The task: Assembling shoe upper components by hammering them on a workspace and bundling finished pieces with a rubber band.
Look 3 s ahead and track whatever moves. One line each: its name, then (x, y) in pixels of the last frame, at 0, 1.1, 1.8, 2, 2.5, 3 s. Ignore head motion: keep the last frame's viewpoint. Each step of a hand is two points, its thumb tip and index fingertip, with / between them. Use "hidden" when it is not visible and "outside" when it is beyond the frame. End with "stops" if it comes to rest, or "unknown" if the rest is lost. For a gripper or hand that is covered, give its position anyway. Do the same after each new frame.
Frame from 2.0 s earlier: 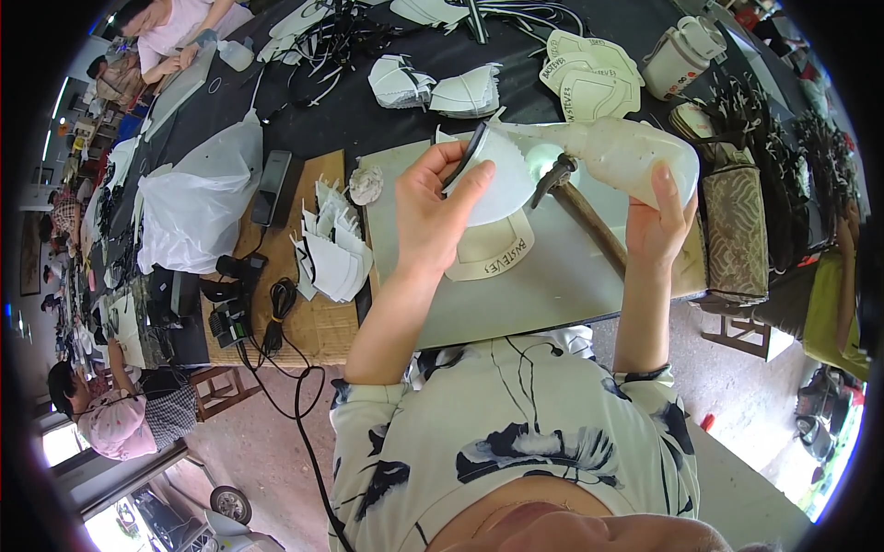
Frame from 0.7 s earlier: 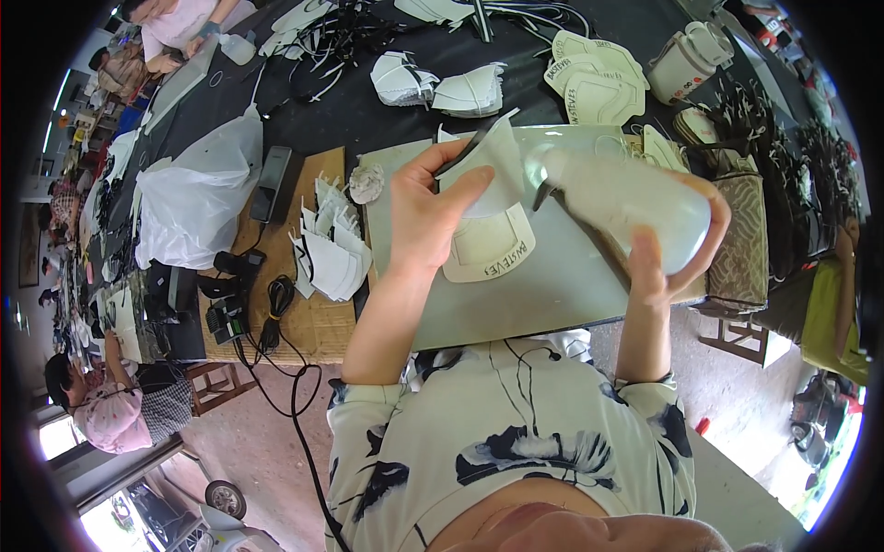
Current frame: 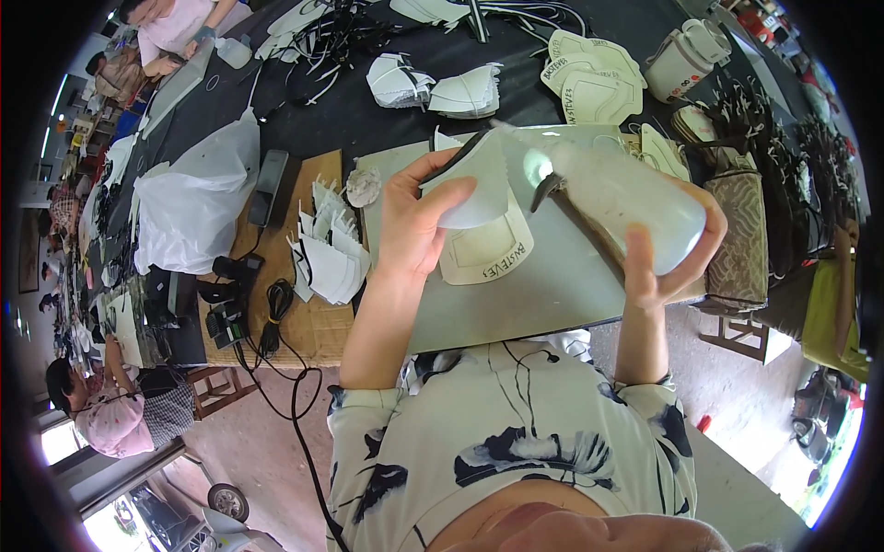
translucent plastic glue bottle: (624, 197) (649, 185) (568, 231) (569, 234) (661, 185) (653, 198)
white shoe piece with black trim: (477, 179) (405, 161) (453, 155) (450, 152) (383, 156) (467, 145)
left hand: (469, 185)/(467, 155) (399, 167)/(356, 138) (452, 174)/(401, 134) (445, 173)/(392, 133) (385, 159)/(348, 134) (463, 152)/(432, 114)
right hand: (644, 231)/(703, 197) (682, 221)/(705, 182) (575, 275)/(628, 219) (575, 276)/(640, 217) (699, 222)/(705, 187) (695, 230)/(685, 190)

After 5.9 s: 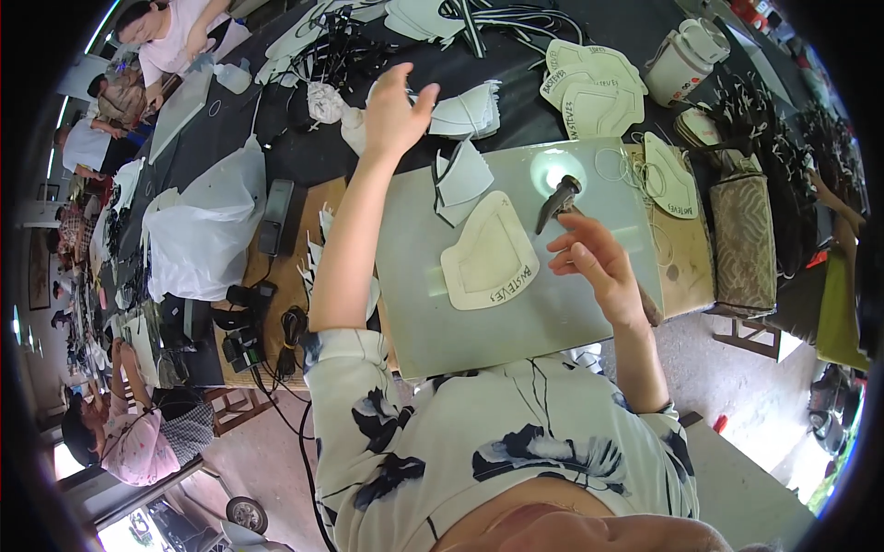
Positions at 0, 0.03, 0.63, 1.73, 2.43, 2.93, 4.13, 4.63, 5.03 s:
white shoe piece with black trim: (467, 172) (467, 172) (467, 172) (501, 107) (491, 116) stops
white shoe piece with black trim: (450, 204) (450, 204) (450, 204) (485, 122) (458, 119) stops
small banded bundle of white shoe pieces: (467, 112) (467, 112) (491, 116) (354, 201) (501, 213) (512, 172) (525, 112) stops
large stack of black-trimmed white shoe pieces: (318, 255) (318, 255) (318, 255) (318, 255) (318, 255) (318, 255) (350, 280) (326, 301) (325, 294)
left hand: (440, 94)/(417, 69) (448, 92)/(423, 67) (496, 133)/(479, 88) (375, 216)/(322, 189) (472, 227)/(477, 204) (461, 220)/(452, 186) (369, 292)/(322, 248) (395, 324)/(319, 271) (391, 310)/(298, 265)
right hand: (579, 246)/(566, 219) (577, 245)/(564, 219) (563, 246)/(550, 223) (491, 102)/(495, 66) (518, 175)/(490, 176) (521, 132)/(512, 128) (307, 233)/(329, 205) (386, 319)/(320, 253) (372, 320)/(314, 252)

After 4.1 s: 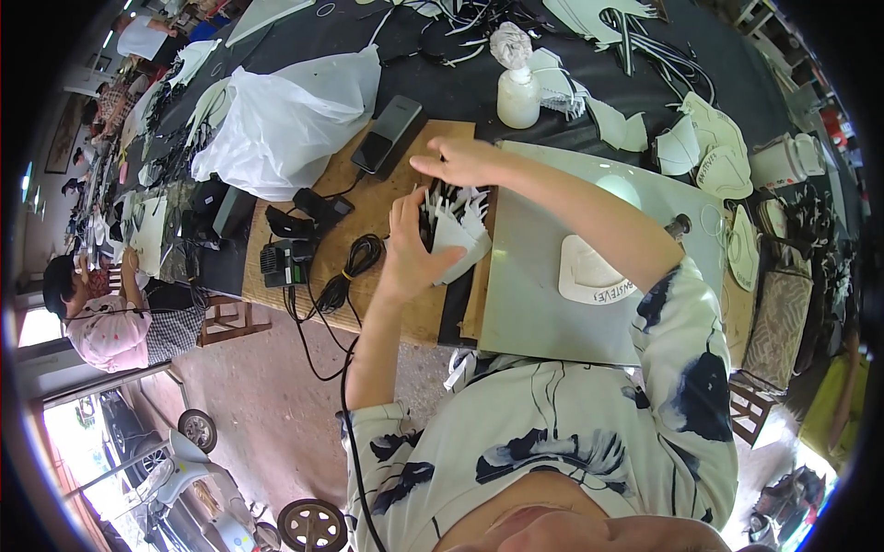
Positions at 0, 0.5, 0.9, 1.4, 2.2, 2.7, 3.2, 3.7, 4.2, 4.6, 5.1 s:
large stack of black-trimmed white shoe pieces: (456, 232) (452, 248) (448, 238) (442, 248) (441, 220) (448, 231) (471, 300) (470, 265) (507, 266) (531, 267) (526, 291)
left hand: (462, 251)/(425, 188) (480, 293)/(423, 210) (481, 277)/(403, 196) (449, 263)/(399, 200) (439, 261)/(400, 205) (459, 256)/(411, 194) (448, 295)/(427, 240) (410, 227)/(375, 195) (434, 215)/(443, 219) (466, 214)/(462, 224) (456, 209)/(441, 196)
right hand: (414, 166)/(436, 147) (494, 286)/(437, 192) (468, 282)/(428, 188) (463, 288)/(416, 197) (469, 262)/(438, 172) (465, 279)/(431, 188) (498, 309)/(463, 277) (487, 302)/(469, 240) (529, 299)/(511, 234) (548, 309)/(537, 251) (542, 328)/(528, 234)

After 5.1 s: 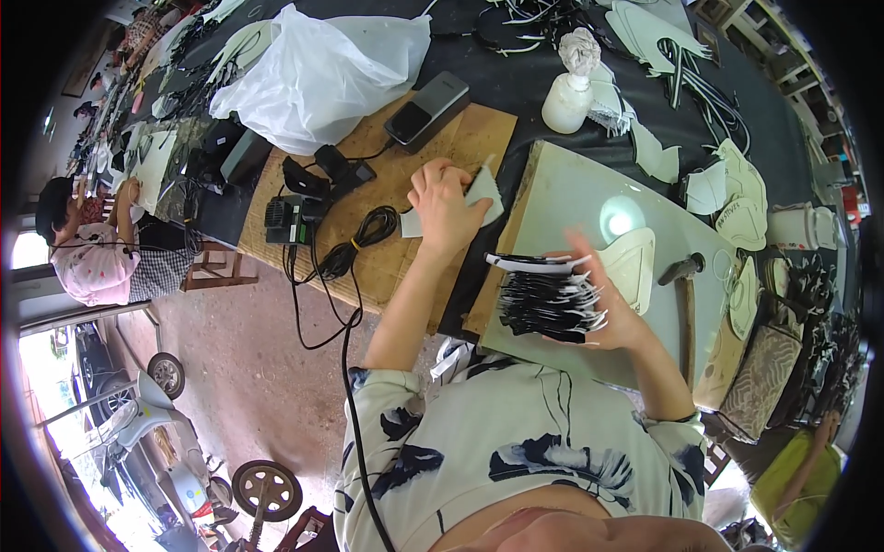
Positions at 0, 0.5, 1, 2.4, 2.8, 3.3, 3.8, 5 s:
large stack of black-trimmed white shoe pieces: (548, 298) (549, 306) (584, 284) (533, 182) (623, 263) (599, 228) (621, 290) (655, 211)
left hand: (480, 199)/(467, 182) (440, 208)/(420, 190) (533, 209)/(520, 201) (530, 193)/(530, 157) (600, 303)/(625, 225) (610, 283)/(617, 236) (587, 278)/(602, 227) (535, 416)/(636, 342)
right hand: (550, 336)/(556, 241) (547, 342)/(541, 277) (589, 327)/(583, 223) (720, 259)/(724, 257) (665, 227)/(658, 220) (622, 296)/(621, 213) (665, 317)/(622, 231) (684, 221)/(662, 201)

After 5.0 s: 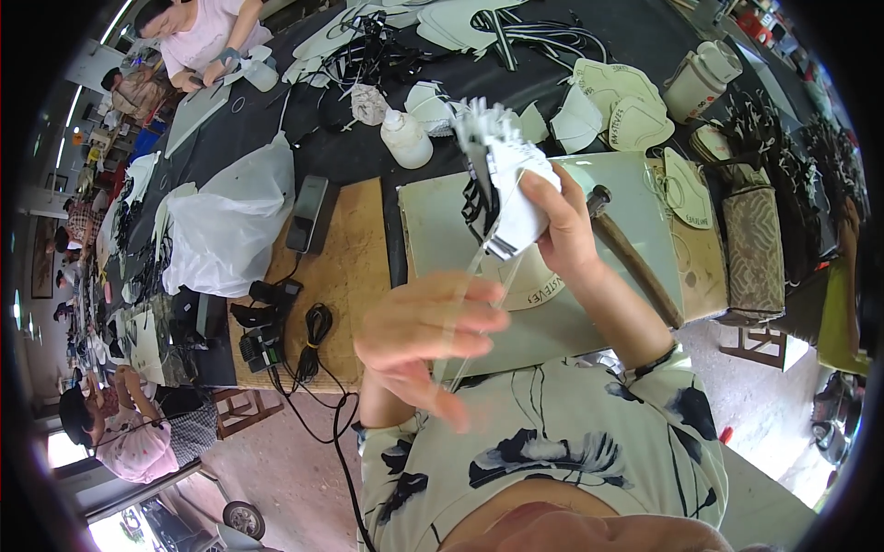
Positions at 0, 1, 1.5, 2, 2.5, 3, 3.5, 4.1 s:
large stack of black-trimmed white shoe pieces: (504, 186) (527, 154) (478, 255) (485, 152) (497, 158) (478, 215) (495, 234) (485, 203)
thin pale rubber band: (463, 310) (457, 282) (425, 278) (475, 232) (467, 308) (447, 260) (493, 227) (424, 256)
left hand: (443, 427)/(473, 331) (412, 297)/(372, 192) (486, 335)/(438, 181) (525, 340)/(482, 281) (406, 439)/(396, 299) (495, 278)/(433, 166) (519, 286)/(460, 170) (484, 273)/(406, 164)
right hand: (526, 178)/(516, 169) (542, 201)/(576, 137) (502, 291)/(489, 215) (484, 185)/(523, 137) (515, 159)/(518, 144) (513, 250)/(509, 167) (507, 274)/(492, 203) (492, 238)/(499, 178)

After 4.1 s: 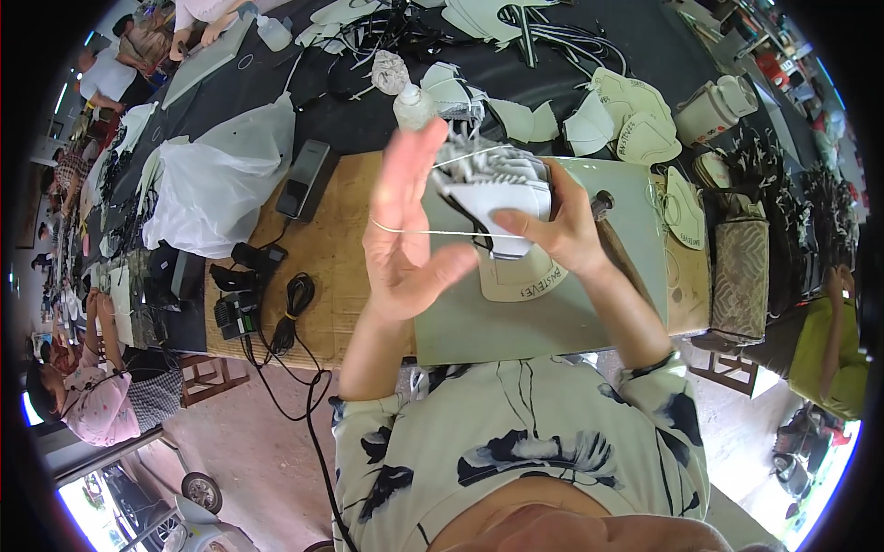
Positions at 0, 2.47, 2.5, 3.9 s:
large stack of black-trimmed white shoe pieces: (495, 190) (600, 116) (604, 119) (421, 151)
thin pale rubber band: (435, 232) (564, 192) (561, 197) (438, 135)
left hand: (492, 259)/(434, 134) (518, 269)/(516, 306) (518, 265)/(518, 305) (423, 210)/(355, 157)
right hand: (499, 226)/(510, 168) (608, 133)/(625, 129) (607, 135)/(631, 130) (450, 165)/(448, 126)

